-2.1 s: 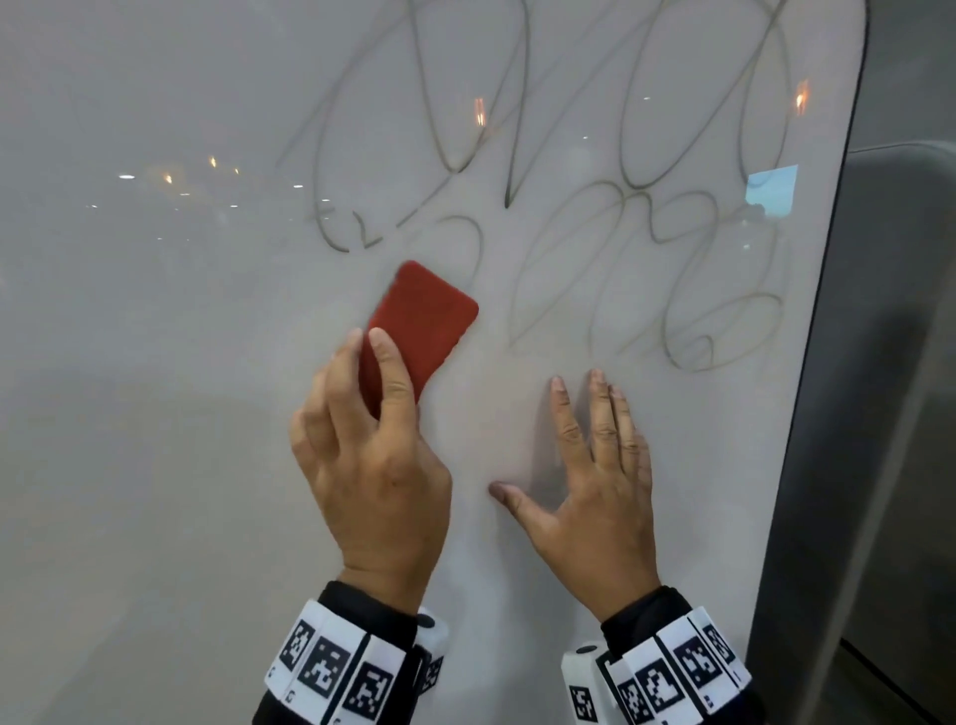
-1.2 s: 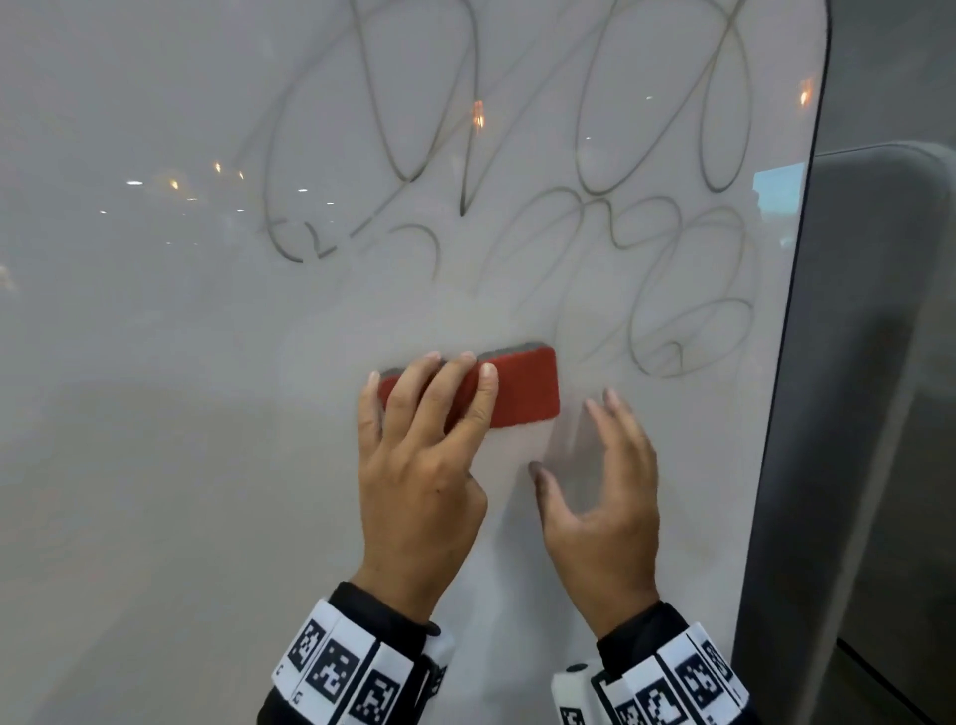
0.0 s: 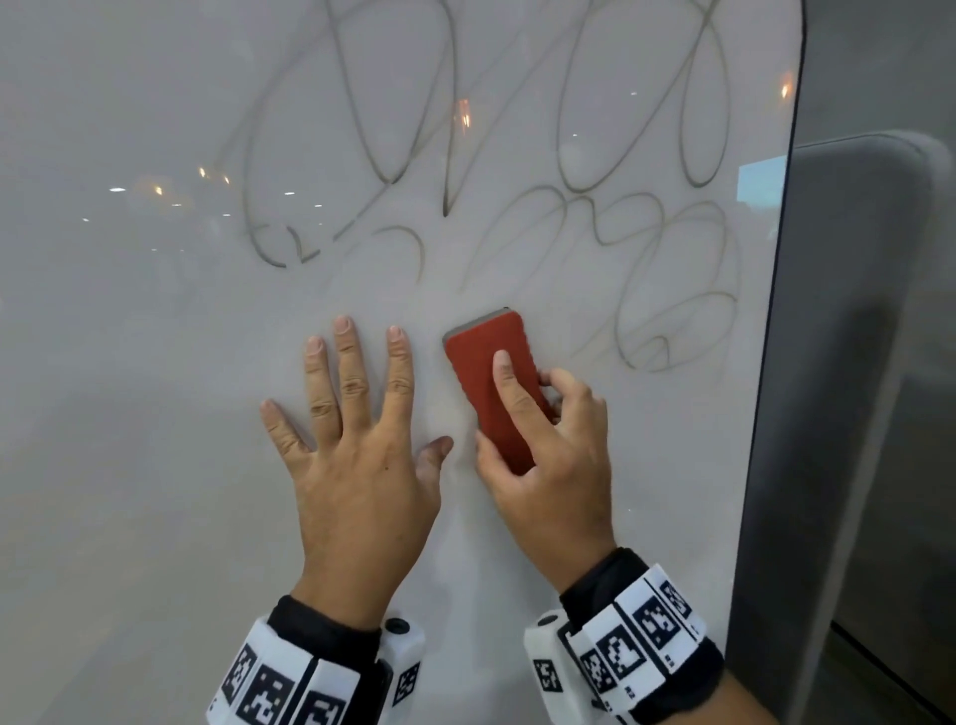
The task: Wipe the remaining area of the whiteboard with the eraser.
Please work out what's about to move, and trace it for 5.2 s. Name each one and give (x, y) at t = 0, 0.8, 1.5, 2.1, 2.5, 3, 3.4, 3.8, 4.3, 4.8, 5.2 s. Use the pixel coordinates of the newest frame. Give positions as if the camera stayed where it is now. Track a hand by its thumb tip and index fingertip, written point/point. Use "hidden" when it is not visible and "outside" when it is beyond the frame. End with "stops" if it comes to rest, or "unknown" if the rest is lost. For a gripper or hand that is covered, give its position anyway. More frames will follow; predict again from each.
red whiteboard eraser: (505, 389) (577, 388) (618, 394) (622, 401) (648, 385) (729, 376) (712, 350) (667, 356) (605, 360) (537, 346) (524, 360)
left hand: (441, 444)/(386, 339) (460, 453)/(403, 339) (502, 449)/(451, 328) (502, 453)/(452, 332) (503, 454)/(453, 334) (502, 460)/(453, 336) (503, 462)/(456, 338) (501, 465)/(454, 340) (530, 472)/(469, 344) (498, 416)/(518, 337) (473, 446)/(505, 357)
right hand: (482, 427)/(503, 353) (550, 426)/(575, 359) (589, 430)/(623, 367) (592, 436)/(625, 373) (622, 420)/(650, 358) (685, 395)/(745, 345) (671, 378)/(721, 322) (631, 388)/(673, 326) (569, 392)/(623, 322) (624, 371)/(666, 302) (591, 390)/(662, 304)

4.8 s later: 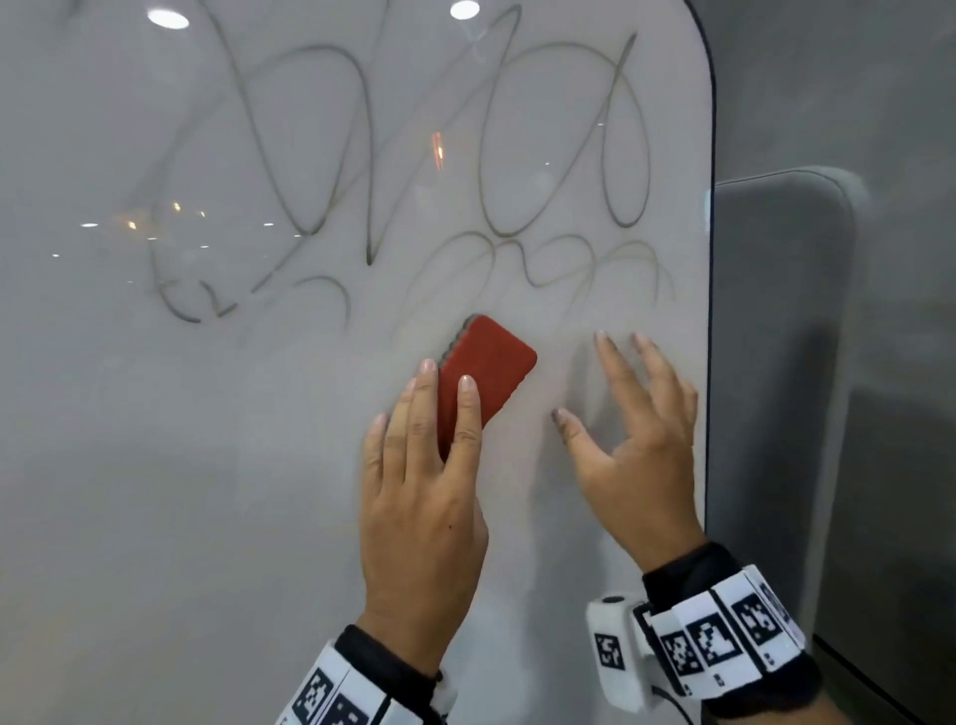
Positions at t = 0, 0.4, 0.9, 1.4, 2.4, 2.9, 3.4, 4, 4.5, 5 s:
red whiteboard eraser: (472, 389) (461, 403) (396, 376) (346, 393) (150, 315) (158, 278) (290, 322) (268, 296) (275, 310) (223, 213)
left hand: (437, 461)/(451, 381) (411, 494)/(440, 401) (353, 471)/(368, 379) (301, 486)/(314, 397) (127, 428)/(110, 324) (147, 398)/(130, 286) (227, 415)/(267, 316) (219, 393)/(246, 299) (214, 393)/(256, 303) (170, 298)/(193, 215)
right hand: (563, 409)/(599, 340) (532, 429)/(595, 342) (479, 432)/(551, 328) (415, 449)/(462, 313) (349, 442)/(376, 285) (345, 441)/(376, 287) (336, 445)/(382, 287) (343, 452)/(395, 284) (349, 407)/(368, 223) (343, 407)/(369, 224)

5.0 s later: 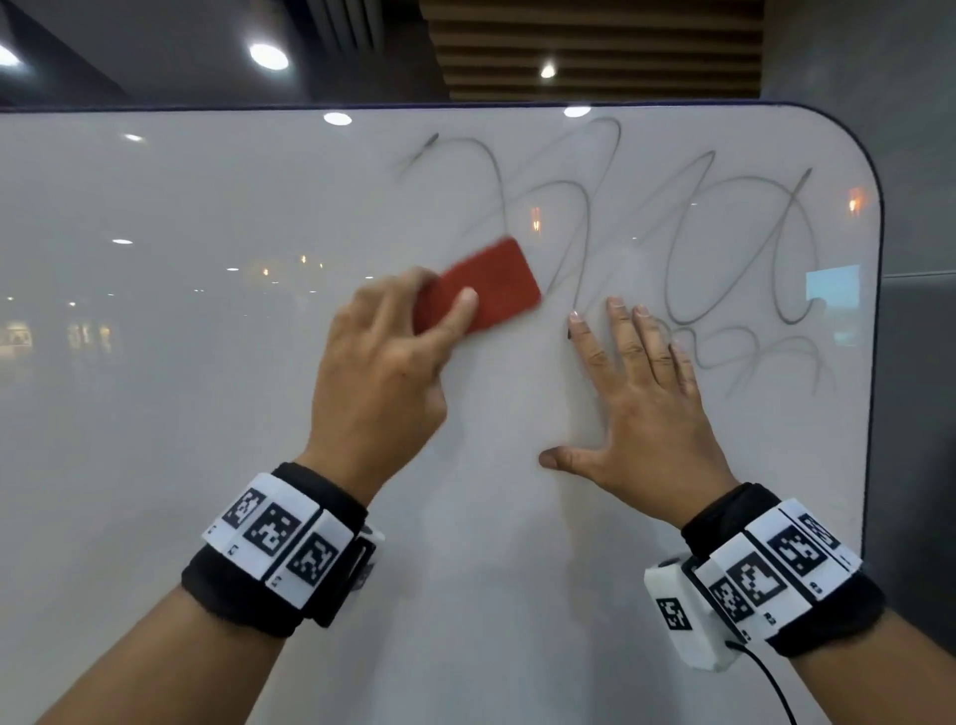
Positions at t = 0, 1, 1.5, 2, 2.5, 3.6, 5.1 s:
red whiteboard eraser: (474, 293) (458, 292) (366, 152) (487, 258) (439, 193) (504, 220) (544, 235)
left hand: (422, 351)/(454, 293) (404, 340)/(444, 288) (362, 234)/(355, 152) (434, 284)/(487, 207) (437, 283)/(359, 169) (435, 307)/(398, 182) (484, 330)/(427, 201)
right hand: (534, 454)/(582, 309) (521, 413)/(557, 259) (516, 414)/(558, 263) (491, 329)/(502, 255) (434, 252)/(450, 172) (503, 279)/(515, 200) (551, 296)/(555, 217)

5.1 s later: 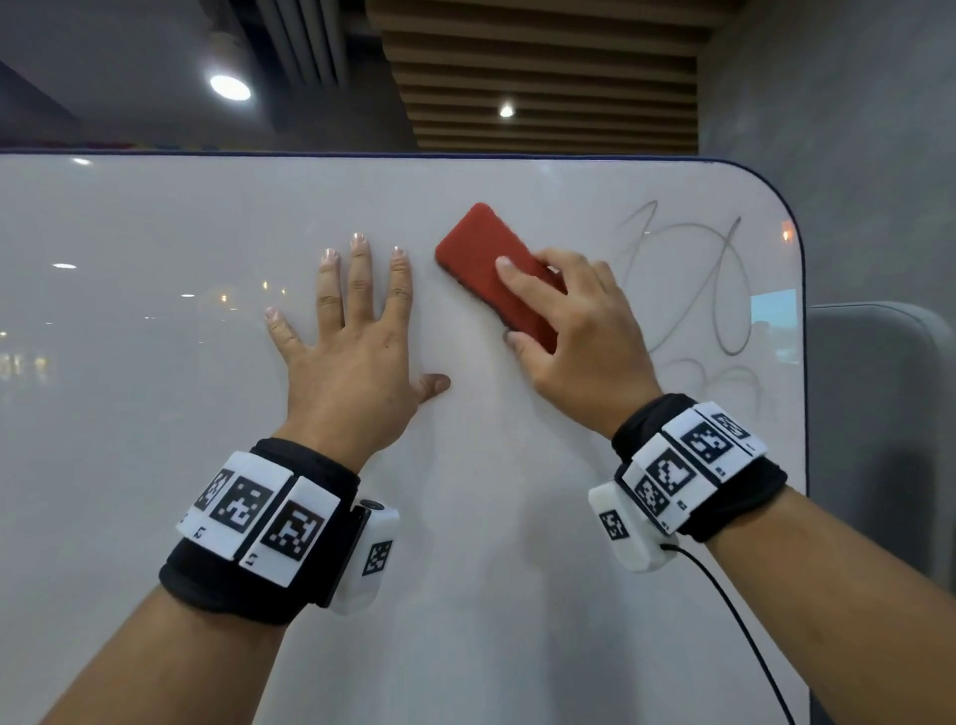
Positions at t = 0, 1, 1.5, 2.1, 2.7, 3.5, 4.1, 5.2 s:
red whiteboard eraser: (505, 277) (498, 375) (573, 376) (607, 385) (647, 441) (720, 417) (735, 412) (686, 359)
left hand: (450, 366)/(393, 244) (560, 440)/(500, 346) (528, 456)/(562, 385) (576, 477)/(596, 404) (585, 463)/(569, 360) (588, 470)/(573, 371) (586, 478)/(567, 377) (583, 448)/(548, 364)
right hand: (514, 333)/(515, 259) (572, 424)/(545, 391) (629, 461)/(656, 402) (641, 482)/(691, 422) (641, 476)/(663, 415) (692, 444)/(725, 396) (696, 436)/(745, 388) (660, 387)/(692, 340)

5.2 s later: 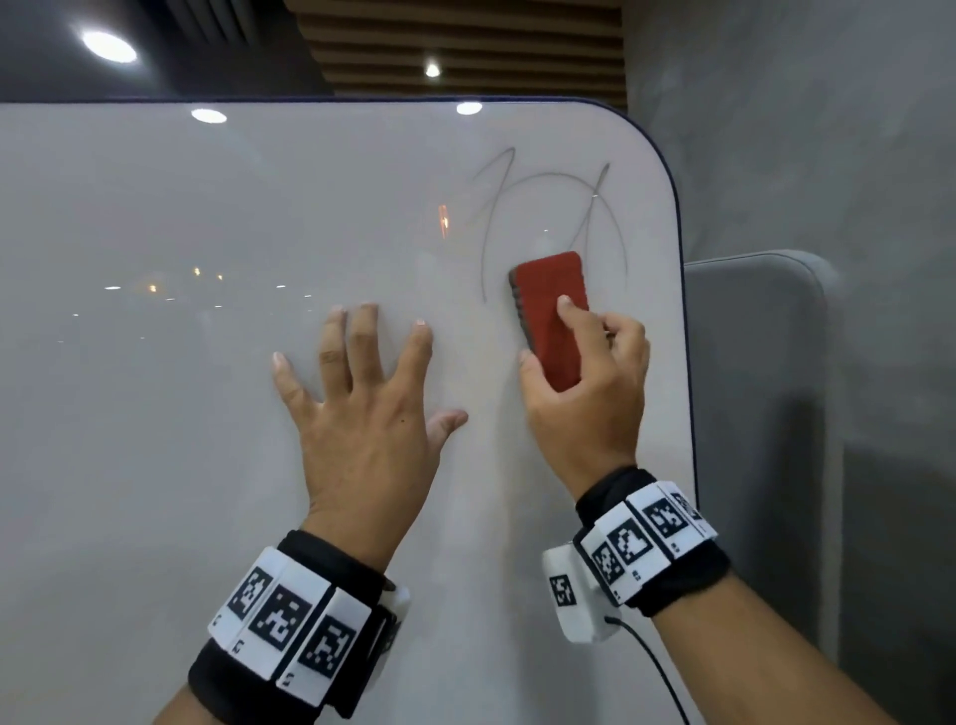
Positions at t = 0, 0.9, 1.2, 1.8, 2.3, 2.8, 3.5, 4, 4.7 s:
red whiteboard eraser: (554, 321) (541, 327) (574, 294) (498, 272) (542, 235) (567, 220) (547, 178) (623, 212) (506, 332)
left hand: (455, 425)/(410, 338) (458, 420)/(408, 314) (455, 407)/(408, 306) (456, 367)/(397, 278) (458, 366)/(394, 263) (448, 351)/(385, 247) (448, 356)/(386, 255) (445, 363)/(386, 262) (407, 420)/(346, 306)
right hand: (530, 354)/(560, 300) (528, 361)/(534, 297) (542, 324)/(564, 259) (486, 306)/(490, 245) (516, 263)/(537, 207) (539, 248)/(560, 191) (538, 222)/(541, 156) (606, 248)/(619, 187) (487, 375)/(493, 309)

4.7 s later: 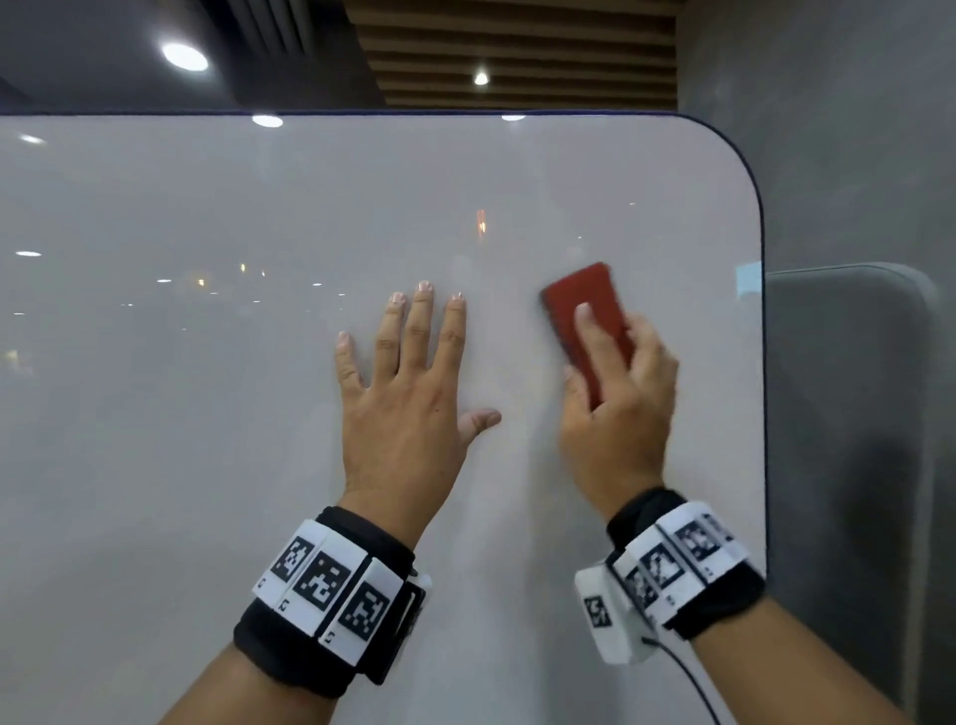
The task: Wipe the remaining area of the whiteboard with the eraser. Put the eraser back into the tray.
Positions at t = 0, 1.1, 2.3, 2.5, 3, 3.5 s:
red whiteboard eraser: (593, 333) (150, 589) hidden hidden hidden hidden
left hand: (494, 412)/(448, 302) (113, 644)/(123, 545) unknown
right hand: (572, 374)/(583, 311) (181, 621)/(178, 540) unknown

